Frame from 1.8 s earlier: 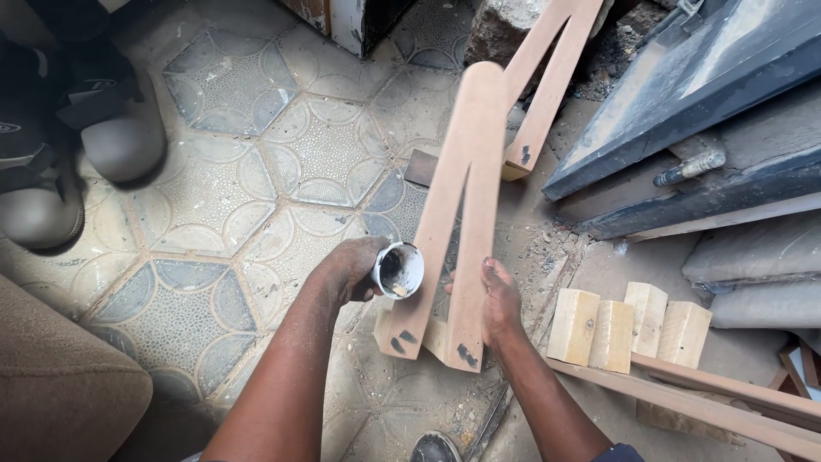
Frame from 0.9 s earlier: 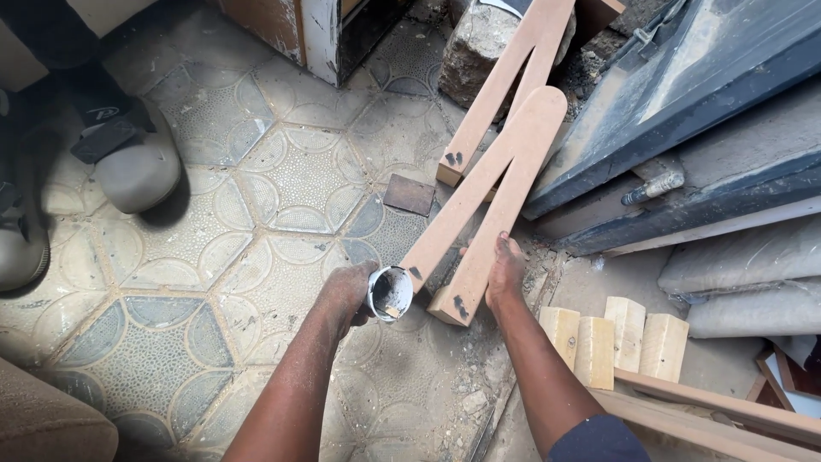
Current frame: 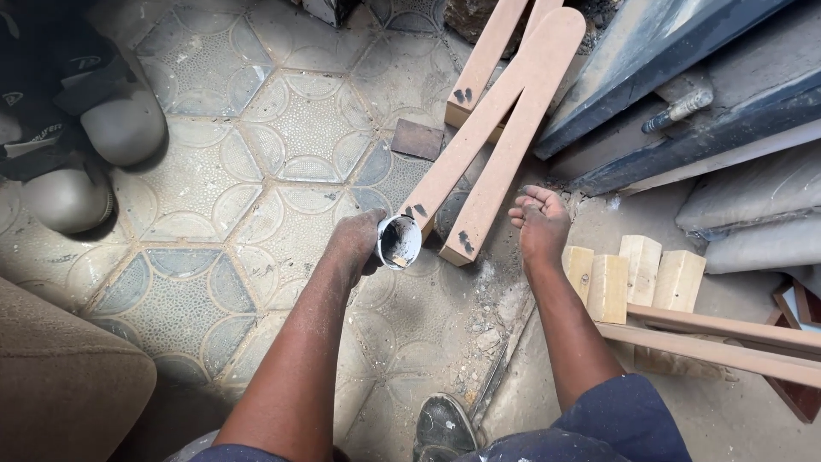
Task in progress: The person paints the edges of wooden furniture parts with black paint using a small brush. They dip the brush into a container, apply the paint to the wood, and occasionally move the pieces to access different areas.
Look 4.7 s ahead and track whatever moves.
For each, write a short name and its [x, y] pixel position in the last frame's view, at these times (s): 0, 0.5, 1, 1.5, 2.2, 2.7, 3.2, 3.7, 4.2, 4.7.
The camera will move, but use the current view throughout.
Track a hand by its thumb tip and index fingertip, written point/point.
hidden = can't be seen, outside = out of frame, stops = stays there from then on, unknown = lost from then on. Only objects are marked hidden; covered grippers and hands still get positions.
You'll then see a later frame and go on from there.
white paint cup: [399, 241] [397, 241] [401, 243] [411, 247] [415, 243] [420, 241] [413, 245] [421, 243] [416, 265] [418, 291]
small wooden brush: [398, 257] [400, 259] [411, 253] [423, 247] [423, 241] [420, 246] [416, 257] [412, 266] [409, 274] [410, 296]
left hand: [384, 213]/[388, 236] [394, 200]/[396, 223] [386, 215]/[393, 221] [389, 218]/[394, 224] [390, 209]/[399, 223] [397, 218]/[405, 229] [396, 221]/[403, 231] [400, 217]/[407, 228] [412, 232]/[410, 240] [421, 257]/[416, 242]
right hand: [527, 204]/[529, 191] [486, 208]/[482, 233] [421, 258]/[417, 241] [438, 249]/[436, 241] [430, 249]/[431, 235] [418, 265]/[412, 259] [419, 264]/[412, 258] [421, 262]/[413, 252] [517, 211]/[514, 212] [479, 212]/[468, 202]

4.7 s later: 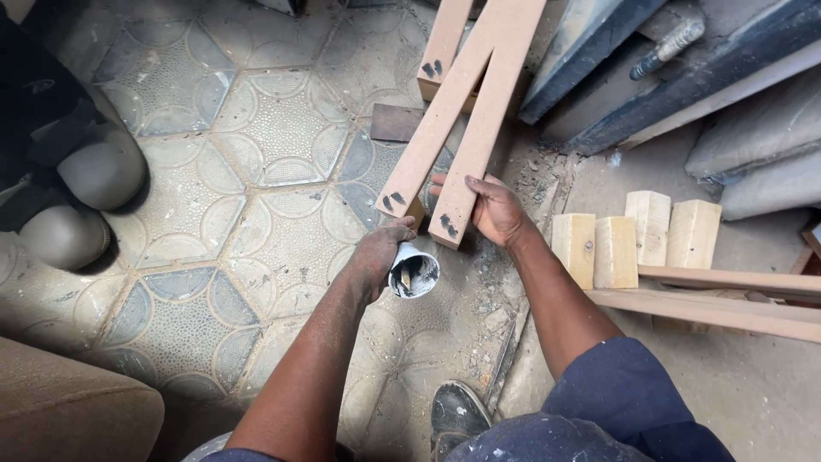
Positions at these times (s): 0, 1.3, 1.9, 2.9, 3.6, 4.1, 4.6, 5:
white paint cup: [413, 272] [373, 232] [410, 273] [395, 252] [466, 254] [484, 259] [481, 278] [477, 292]
small wooden brush: [405, 278] [367, 239] [400, 276] [388, 258] [457, 259] [481, 264] [474, 281] [467, 296]
V-shaped wooden furniture leg: [482, 77] [493, 80] [515, 136] [493, 65] [501, 96] stops
V-shaped wooden furniture leg: [712, 312] [712, 312] [712, 312] [712, 312] [712, 312] [712, 312] outside outside
left hand: [410, 237]/[406, 219] [354, 210]/[359, 204] [411, 243]/[431, 212] [380, 225]/[386, 225] [466, 219]/[474, 223] [479, 232]/[481, 234] [483, 251]/[482, 253] [493, 246]/[485, 251]
right hand: [467, 178]/[455, 167] [481, 165]/[477, 165] [557, 173]/[519, 175] [486, 152]/[457, 164] [512, 213]/[502, 205] [538, 310]/[533, 308] [557, 285]/[590, 259] [605, 297]/[618, 279]

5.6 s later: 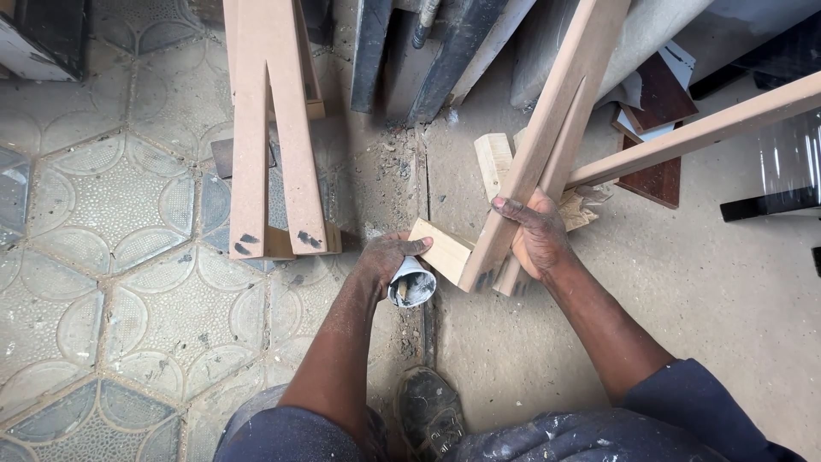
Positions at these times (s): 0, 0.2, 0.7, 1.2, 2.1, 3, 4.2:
white paint cup: [412, 285] [414, 283] [400, 280] [393, 279] [387, 284] [394, 279] [379, 275]
small wooden brush: [403, 290] [407, 289] [393, 286] [384, 285] [382, 292] [388, 286] [369, 284]
V-shaped wooden furniture leg: [562, 115] [570, 126] [544, 146] [528, 151] [514, 164] [523, 136] [496, 97]
left hand: [424, 244]/[421, 243] [421, 235]/[409, 233] [404, 222]/[410, 238] [408, 234]/[400, 219] [387, 224]/[404, 238] [387, 225]/[401, 236] [375, 210]/[370, 229]
right hand: [501, 203]/[508, 184] [498, 190]/[501, 186] [476, 186]/[477, 184] [478, 190]/[480, 186] [495, 202]/[488, 190] [493, 198]/[489, 194] [457, 198]/[461, 182]

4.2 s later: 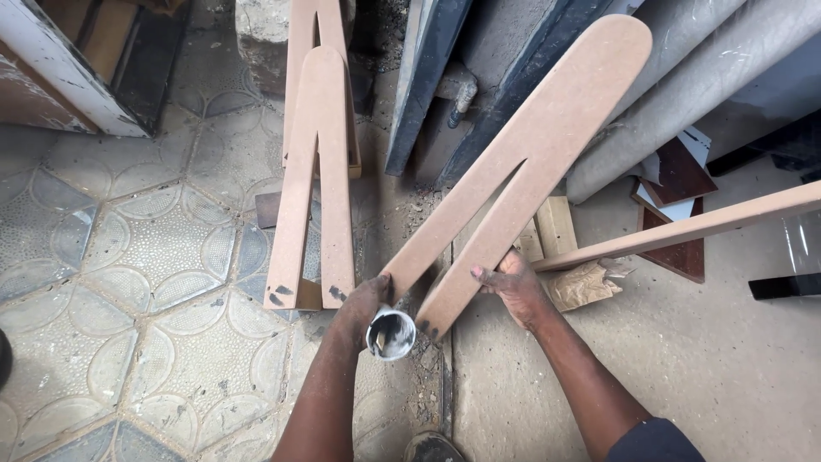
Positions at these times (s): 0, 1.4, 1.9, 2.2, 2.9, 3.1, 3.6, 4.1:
white paint cup: [391, 334] [379, 321] [473, 349] [472, 342] [491, 323] [496, 326] [496, 330] [492, 336]
small wooden brush: [381, 341] [370, 330] [462, 351] [462, 347] [484, 329] [489, 332] [489, 335] [483, 340]
V-shaped wooden furniture leg: [513, 176] [438, 194] [425, 193] stops
V-shaped wooden furniture leg: [699, 226] [699, 226] [700, 216] [706, 225] [666, 189] [672, 208] [683, 229] [637, 230]
left hand: [393, 272]/[387, 287] [384, 262]/[399, 284] [475, 302]/[481, 319] [478, 302]/[481, 316] [487, 262]/[509, 295] [493, 262]/[514, 298] [495, 266]/[516, 304] [507, 286]/[508, 304]
right hand: [471, 268]/[476, 252] [456, 264]/[450, 265] [550, 274]/[582, 262] [543, 265]/[574, 252] [583, 232]/[590, 250] [603, 240]/[601, 261] [604, 251]/[602, 271] [566, 257]/[570, 268]

